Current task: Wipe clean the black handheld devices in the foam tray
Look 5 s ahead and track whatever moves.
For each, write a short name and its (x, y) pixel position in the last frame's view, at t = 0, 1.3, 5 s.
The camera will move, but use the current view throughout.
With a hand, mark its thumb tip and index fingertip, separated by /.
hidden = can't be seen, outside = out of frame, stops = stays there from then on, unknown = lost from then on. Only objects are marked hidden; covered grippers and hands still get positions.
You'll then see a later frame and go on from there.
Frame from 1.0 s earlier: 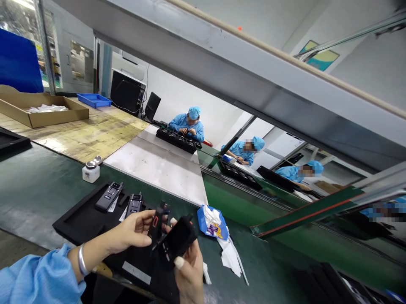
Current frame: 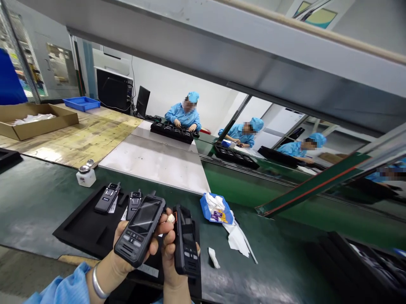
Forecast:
black handheld device: (140, 230) (152, 210) (159, 209)
black handheld device: (186, 241) (186, 225) (183, 221)
left hand: (130, 221)/(161, 218) (145, 210)/(158, 201) unknown
right hand: (194, 238)/(172, 217) (198, 227)/(180, 210) (223, 187)/(223, 197)

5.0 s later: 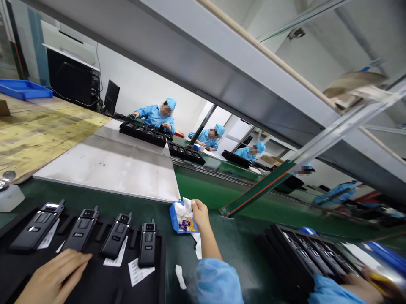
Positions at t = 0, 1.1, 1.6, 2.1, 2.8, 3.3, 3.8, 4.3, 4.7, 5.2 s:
small white wipe: (188, 205) (101, 257) (82, 279) (83, 272) (62, 244) (29, 219) outside outside outside (43, 210)
right hand: (189, 197)/(189, 207) (109, 252)/(110, 247) (88, 267)/(86, 268) (87, 265)/(87, 265) (64, 244)/(64, 240) (39, 216)/(30, 218) (11, 187)/(1, 188) (3, 192)/outside (17, 185)/(2, 188) (52, 211)/(40, 211)

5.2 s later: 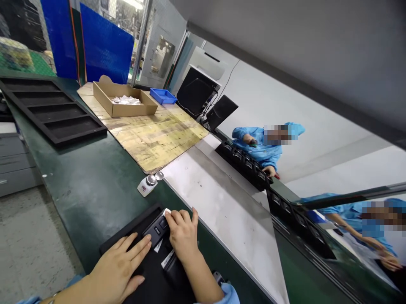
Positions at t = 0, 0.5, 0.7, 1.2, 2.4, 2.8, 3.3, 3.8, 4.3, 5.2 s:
small white wipe: (167, 213) (169, 210) (167, 211) (177, 233) (187, 239) (206, 259) (184, 267) (235, 289) (237, 303) outside
left hand: (139, 271)/(154, 244) (140, 270)/(155, 244) (142, 271)/(155, 245) (141, 270)/(154, 244) outside/(185, 291) outside/(187, 293) outside/(186, 291) outside outside outside
right hand: (172, 219)/(165, 212) (177, 215)/(169, 213) (172, 213)/(164, 212) (188, 234)/(177, 231) (195, 241)/(185, 239) (214, 261)/(201, 260) (186, 276)/(180, 265) (248, 297)/(234, 291) outside outside

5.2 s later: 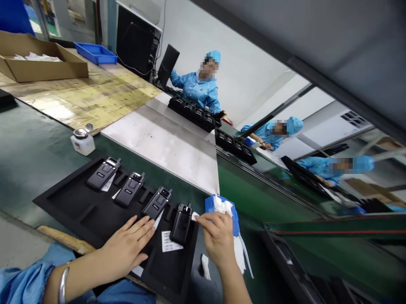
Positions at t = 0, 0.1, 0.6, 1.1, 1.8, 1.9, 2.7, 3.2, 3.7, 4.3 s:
small white wipe: (195, 216) (201, 214) (187, 211) (185, 205) (185, 228) (194, 234) (244, 254) hidden hidden hidden
left hand: (145, 253)/(159, 232) (155, 264)/(170, 241) (167, 269)/(186, 247) (167, 264)/(187, 245) (167, 266)/(185, 248) (166, 265)/(184, 248) (168, 256)/(186, 246) (109, 191)/(103, 171) (93, 179)/(98, 175) (88, 174)/(100, 181)
right hand: (202, 220)/(192, 218) (209, 218)/(199, 215) (194, 214)/(185, 214) (193, 208)/(183, 207) (190, 233)/(182, 231) (198, 236)/(190, 235) (249, 267)/(243, 255) unknown

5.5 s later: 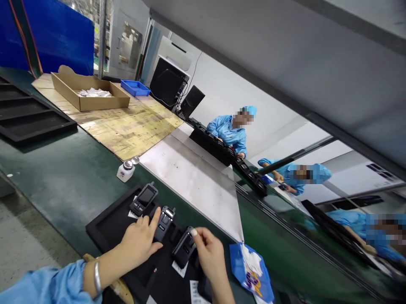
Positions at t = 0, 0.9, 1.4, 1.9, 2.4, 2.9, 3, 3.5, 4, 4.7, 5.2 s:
black handheld device: (163, 224) (165, 226) (167, 221) (169, 217) stops
black handheld device: (185, 247) (185, 247) (185, 247) (185, 247) (185, 247) (185, 247) (185, 247) (189, 244) (202, 259) (196, 251) (190, 243)
left hand: (158, 243)/(158, 211) (159, 227)/(165, 230) unknown
right hand: (193, 229)/(193, 238) (178, 203)/(180, 207) unknown

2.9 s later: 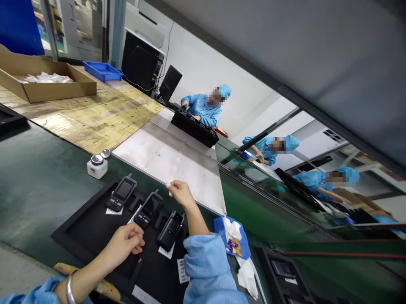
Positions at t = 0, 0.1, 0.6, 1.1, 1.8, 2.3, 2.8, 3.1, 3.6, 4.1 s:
black handheld device: (170, 231) (170, 231) (176, 231) (187, 245) (180, 235) (174, 228) stops
black handheld device: (194, 251) (194, 251) (194, 251) (194, 251) (194, 251) (194, 251) (194, 251) (194, 251) (199, 241) (194, 240)
left hand: (146, 237)/(142, 235) (149, 241)/(146, 236) (177, 251)/(172, 220) (178, 245)/(182, 255) (175, 243)/(174, 249) (166, 243)/(166, 244) (169, 256)/(160, 235) (189, 264)/(185, 244) (208, 260)/(203, 230) (201, 248)/(193, 240)
right hand: (167, 184)/(169, 190) (184, 193)/(185, 200) (211, 299)/(204, 293) (219, 245)/(210, 237) (182, 209)/(187, 213) (174, 199)/(179, 206) (206, 209)/(206, 217) (229, 294)/(220, 297) outside outside

